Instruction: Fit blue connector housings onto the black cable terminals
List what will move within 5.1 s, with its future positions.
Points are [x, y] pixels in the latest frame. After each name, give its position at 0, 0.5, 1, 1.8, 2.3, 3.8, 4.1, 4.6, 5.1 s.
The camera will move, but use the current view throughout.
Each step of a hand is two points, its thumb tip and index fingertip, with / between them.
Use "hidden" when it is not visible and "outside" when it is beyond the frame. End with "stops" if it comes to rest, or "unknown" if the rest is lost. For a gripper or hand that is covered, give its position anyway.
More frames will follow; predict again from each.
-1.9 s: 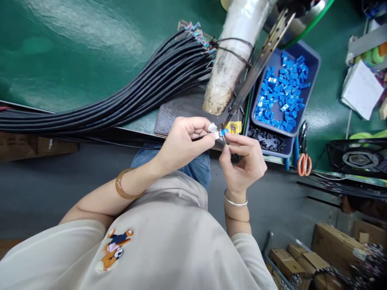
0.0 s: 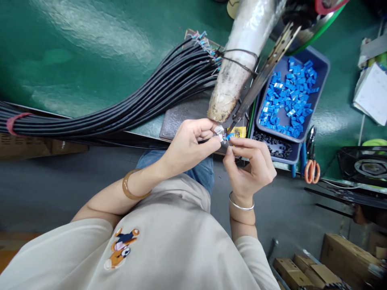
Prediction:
black cable with stripped wire ends: [204, 141] [204, 139] [203, 140] [205, 141] [206, 142] [207, 164] [192, 161] [201, 154] [201, 156]
blue connector housing: [230, 137] [229, 138] [228, 138] [229, 138] [229, 139] [237, 175] [218, 157] [232, 152] hidden
thin silver solder wire: [228, 143] [226, 144] [227, 145] hidden hidden [265, 153] [237, 146] [237, 165] hidden
left hand: [219, 140]/[213, 146] [219, 140]/[212, 145] [217, 143]/[213, 145] [220, 140]/[219, 144] [220, 141]/[213, 147] [221, 173]/[223, 173] [209, 166]/[203, 171] [219, 156]/[215, 165] [220, 156]/[212, 168]
right hand: [228, 148]/[229, 153] [226, 149]/[228, 153] [228, 150]/[229, 155] [227, 146]/[229, 147] [227, 148]/[228, 151] [289, 171]/[290, 180] [235, 164]/[238, 165] [257, 157]/[255, 157] [227, 157]/[226, 156]

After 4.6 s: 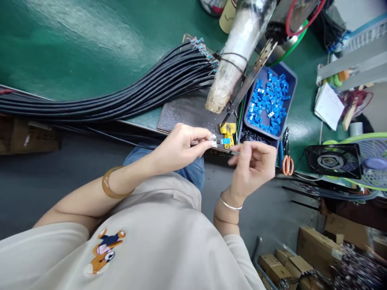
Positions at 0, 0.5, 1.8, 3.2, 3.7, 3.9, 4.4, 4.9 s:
black cable with stripped wire ends: [198, 143] [198, 144] [195, 147] [199, 133] [200, 128] [199, 129] [197, 139] [196, 145]
blue connector housing: [226, 141] hidden [222, 138] [222, 130] [225, 127] [221, 129] [221, 139] [220, 135]
thin silver solder wire: [230, 152] hidden hidden [222, 136] [222, 131] [222, 134] [244, 142] [219, 143]
left hand: [215, 144]/[210, 153] [216, 145]/[208, 156] [212, 145]/[209, 150] [214, 135]/[209, 139] [216, 129]/[213, 133] [215, 131]/[210, 134] [214, 141]/[207, 148] [211, 144]/[212, 146]
right hand: [246, 144]/[245, 145] [221, 146]/[220, 146] [219, 146]/[218, 143] [221, 141]/[224, 143] [224, 137]/[224, 137] [221, 139]/[223, 141] [244, 143]/[248, 139] [216, 144]/[218, 144]

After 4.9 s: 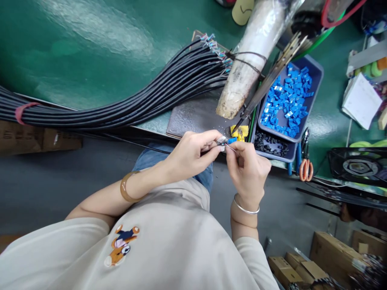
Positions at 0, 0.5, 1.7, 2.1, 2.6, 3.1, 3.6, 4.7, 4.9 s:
black cable with stripped wire ends: [206, 151] [206, 149] [207, 146] [206, 146] [209, 139] stops
blue connector housing: [232, 141] [232, 144] [233, 145] [232, 145] [233, 137] [236, 134] [234, 134] stops
thin silver solder wire: [230, 148] [260, 144] hidden [248, 142] [235, 142] [234, 138] [234, 137] hidden hidden
left hand: [222, 150]/[222, 152] [223, 149]/[222, 153] [226, 147]/[217, 157] [223, 149]/[221, 152] [226, 138]/[221, 145] [228, 134]/[227, 140] [228, 136]/[225, 142] [228, 137]/[223, 144] [229, 137]/[222, 146]
right hand: [227, 150]/[229, 150] [284, 170]/[272, 158] [230, 151]/[231, 147] [252, 149]/[250, 149] [232, 149]/[237, 151] [234, 145]/[238, 145] [233, 144]/[236, 145] stops

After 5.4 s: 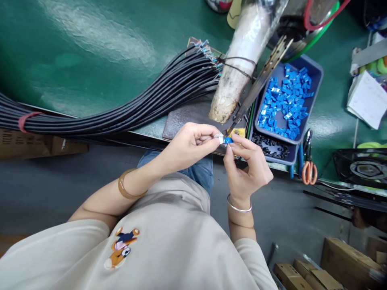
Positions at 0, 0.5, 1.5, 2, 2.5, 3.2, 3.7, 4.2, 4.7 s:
black cable with stripped wire ends: [204, 143] [206, 141] [195, 94] hidden hidden hidden hidden hidden hidden
black cable with stripped wire ends: hidden hidden hidden [202, 176] [194, 146] [204, 151] [204, 155] stops
thin silver solder wire: hidden hidden hidden [286, 104] [268, 115] [235, 137] stops
small black plastic sleeve: hidden hidden hidden hidden hidden [233, 153] [238, 154] [229, 155] [225, 157]
left hand: [224, 141]/[219, 149] [226, 140]/[221, 147] [191, 103]/[191, 106] [205, 182]/[207, 183] [212, 151]/[209, 151] [228, 154]/[215, 165] [222, 159]/[216, 166] [222, 158]/[216, 161] [223, 160]/[216, 162]
right hand: [229, 150]/[229, 150] [229, 146]/[229, 146] [293, 188]/[287, 190] [285, 144]/[286, 154] unknown

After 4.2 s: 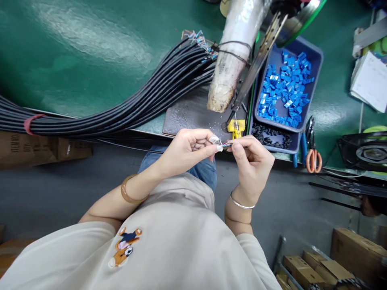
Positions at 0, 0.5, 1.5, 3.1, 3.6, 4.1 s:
black cable with stripped wire ends: [204, 146] [203, 147] [201, 146] [203, 148] [196, 158] [189, 135]
thin silver solder wire: [236, 125] [237, 125] [234, 128] [235, 132] [274, 111] hidden
left hand: [223, 148]/[217, 152] [223, 151]/[217, 153] [225, 150]/[214, 156] [222, 150]/[216, 156] [219, 161]/[208, 174] [209, 139]/[207, 142]
right hand: [233, 143]/[228, 146] [229, 143]/[227, 153] [226, 145]/[224, 145] [232, 149]/[232, 153] [284, 140]/[291, 141] [275, 112]/[278, 113]

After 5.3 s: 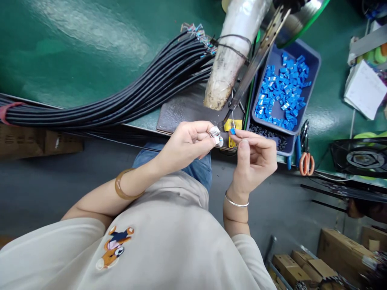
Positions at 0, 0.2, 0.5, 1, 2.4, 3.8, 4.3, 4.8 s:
black cable with stripped wire ends: [203, 139] [201, 137] [200, 138] [200, 135] [204, 129] [202, 129] [202, 131] [200, 137]
blue connector housing: [232, 131] [229, 133] [226, 136] [223, 131] [223, 124] [224, 126] [226, 127] [222, 134]
thin silver solder wire: [233, 119] [232, 122] [230, 127] [225, 137] [224, 130] [224, 131] [222, 130] hidden
left hand: [219, 141]/[215, 145] [218, 140]/[215, 146] [220, 142]/[215, 144] [218, 136]/[213, 142] [217, 131]/[213, 133] [219, 130]/[214, 134] [219, 130]/[218, 132] [219, 139]/[212, 142]
right hand: [242, 141]/[242, 142] [232, 144]/[235, 146] [229, 146]/[231, 148] [226, 142]/[227, 144] [225, 134]/[225, 137] [223, 135]/[225, 140] [222, 135]/[224, 138] [226, 137]/[226, 139]

